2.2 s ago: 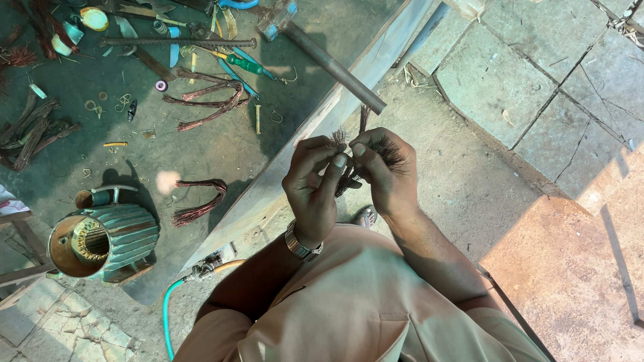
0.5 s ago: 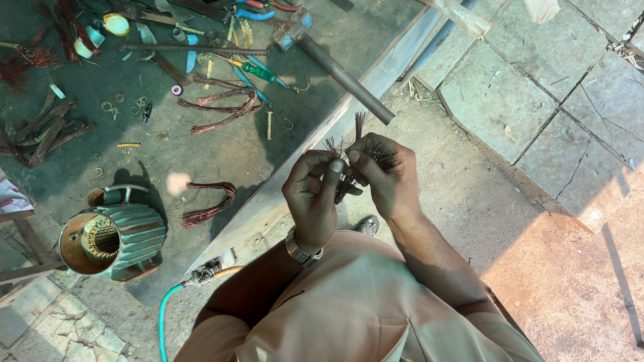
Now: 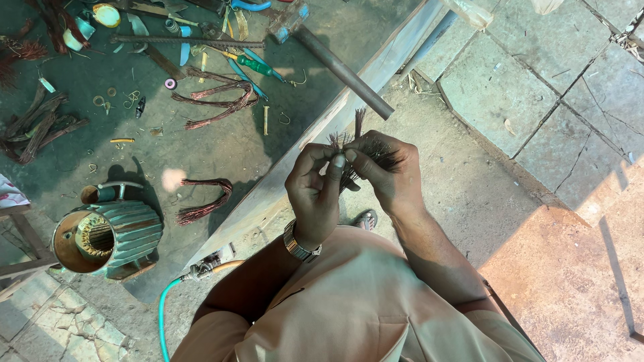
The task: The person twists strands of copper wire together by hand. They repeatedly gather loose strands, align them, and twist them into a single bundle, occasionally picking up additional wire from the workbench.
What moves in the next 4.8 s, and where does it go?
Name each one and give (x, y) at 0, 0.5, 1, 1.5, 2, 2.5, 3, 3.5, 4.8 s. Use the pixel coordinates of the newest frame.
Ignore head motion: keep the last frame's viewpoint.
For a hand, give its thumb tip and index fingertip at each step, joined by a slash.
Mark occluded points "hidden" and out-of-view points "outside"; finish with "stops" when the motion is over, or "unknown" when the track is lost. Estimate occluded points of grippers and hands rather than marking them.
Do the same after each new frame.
left hand: (339, 159)/(340, 154) (333, 158)/(333, 155) (342, 163)/(340, 159) (337, 160)/(340, 157) (335, 157)/(339, 156) (340, 163)/(340, 156) (334, 160)/(334, 148) (341, 165)/(345, 156) (339, 169)/(342, 168)
right hand: (349, 156)/(348, 154) (359, 158)/(354, 154) (352, 151)/(349, 146) (348, 154)/(356, 152) (355, 150)/(362, 154) (349, 154)/(348, 154) (362, 151)/(359, 150) (353, 159)/(349, 149) (347, 162)/(350, 161)

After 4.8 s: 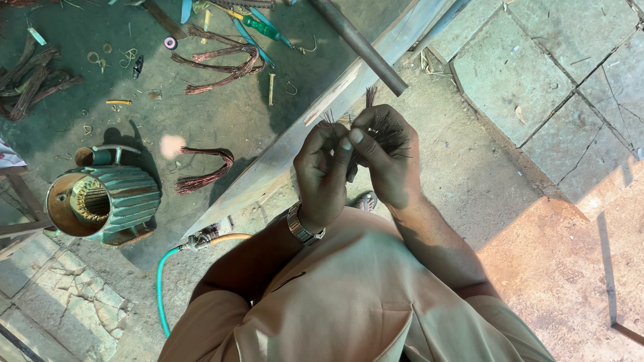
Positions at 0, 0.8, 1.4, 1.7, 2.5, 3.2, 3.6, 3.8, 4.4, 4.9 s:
right hand: (356, 132)/(359, 131) (367, 128)/(361, 129) (363, 137)/(369, 123) (357, 137)/(360, 126) (358, 137)/(356, 136) (363, 134)/(366, 129) (367, 134)/(364, 131) (368, 133)/(361, 127) (369, 136)/(370, 138) (380, 132)/(372, 138)

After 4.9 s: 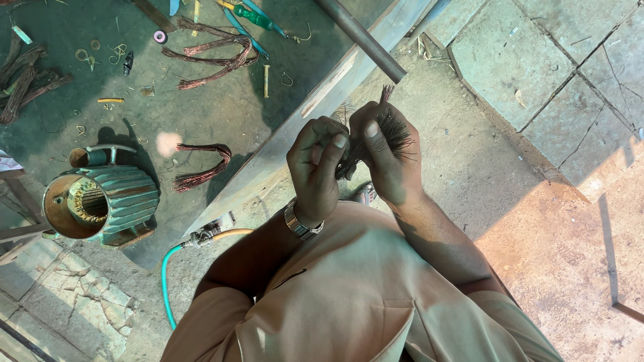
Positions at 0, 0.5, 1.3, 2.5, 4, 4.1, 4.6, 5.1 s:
dark copper wire bundle: (360, 144) (362, 146) (361, 146) (372, 85) (301, 150) (304, 158) (310, 172) (307, 172)
left hand: (339, 138)/(344, 137) (343, 139)/(350, 141) (342, 138)/(342, 141) (354, 86)/(350, 85) (274, 178)/(274, 150) (288, 189)/(280, 171) (304, 201)/(284, 202) (285, 189)/(272, 186)
right hand: (367, 125)/(360, 132) (362, 124)/(356, 124) (366, 119)/(361, 130) (355, 60)/(355, 56) (305, 142)/(282, 152) (297, 150)/(300, 161) (329, 169)/(332, 178) (321, 153)/(317, 164)

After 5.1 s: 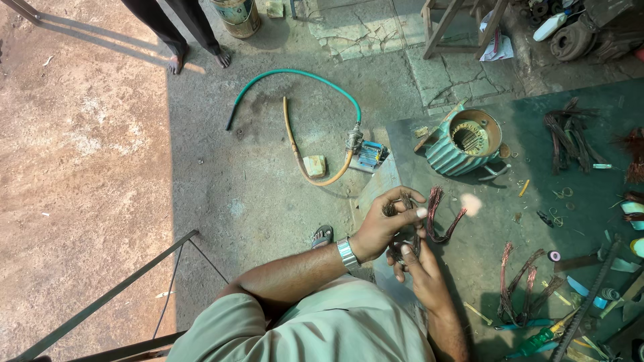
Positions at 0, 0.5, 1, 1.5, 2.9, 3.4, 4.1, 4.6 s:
dark copper wire bundle: (406, 229) (402, 260) (456, 259) (461, 217) stops
dark copper wire bundle: (514, 292) (514, 292) (514, 292) (524, 282) (450, 248) (433, 249) (420, 243) (419, 241)
left hand: (419, 211)/(422, 203) (433, 210)/(434, 228) (456, 211)/(461, 187) (345, 247)/(344, 240) (464, 236)/(476, 230) (442, 239)/(455, 241) (427, 215)/(439, 229) (425, 197)/(436, 210)
right hand: (405, 247)/(396, 238) (379, 267)/(389, 256) (439, 260)/(446, 272) (515, 295)/(534, 284) (472, 268)/(468, 246) (455, 248)/(452, 235) (435, 246)/(436, 235) (449, 236)/(447, 234)

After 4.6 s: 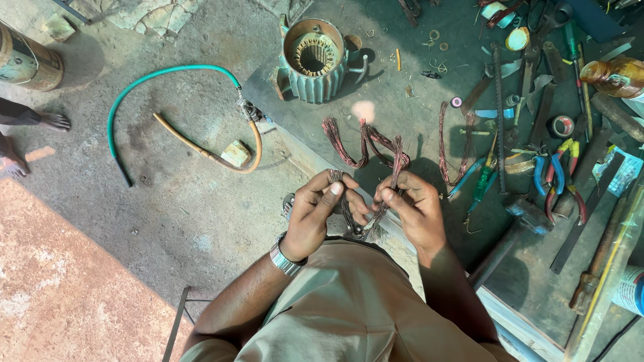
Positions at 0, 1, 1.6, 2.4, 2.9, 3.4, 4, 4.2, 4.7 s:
dark copper wire bundle: (366, 206) (366, 194) (361, 187) (332, 182) (312, 195) (345, 146) (378, 97) (436, 44) (348, 122)
left hand: (337, 186)/(355, 187) (328, 169)/(342, 156) (332, 165)/(339, 149) (306, 159)/(311, 151) (269, 148)/(292, 154) (271, 146)/(269, 123) (276, 152)/(271, 137) (277, 148)/(274, 136) (317, 140)/(320, 119)
right hand: (385, 193)/(382, 191) (392, 169)/(384, 156) (374, 184)/(375, 155) (334, 209)/(328, 202) (318, 211)/(343, 206) (564, 205)/(550, 190) (394, 130)/(399, 130) (418, 114)/(426, 115) (371, 161)/(382, 160)

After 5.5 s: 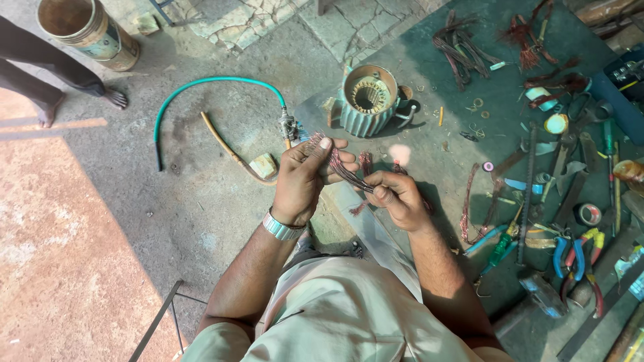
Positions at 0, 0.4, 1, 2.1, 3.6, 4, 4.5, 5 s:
dark copper wire bundle: (347, 173) (338, 172) (331, 174) (314, 185) (325, 169) (327, 165) (322, 168) (331, 159)
left hand: (323, 143)/(342, 142) (330, 165)/(325, 135) (319, 165)/(321, 144) (339, 183)/(340, 186) (336, 172)/(328, 168) (332, 171)/(333, 172) (339, 175)/(336, 180) (336, 168)/(350, 170)
right hand: (377, 192)/(362, 193) (368, 183)/(349, 185) (345, 185)/(335, 186) (332, 180)/(338, 169) (352, 164)/(340, 152) (344, 172)/(339, 166) (377, 159)/(372, 154) (375, 169)/(360, 161)

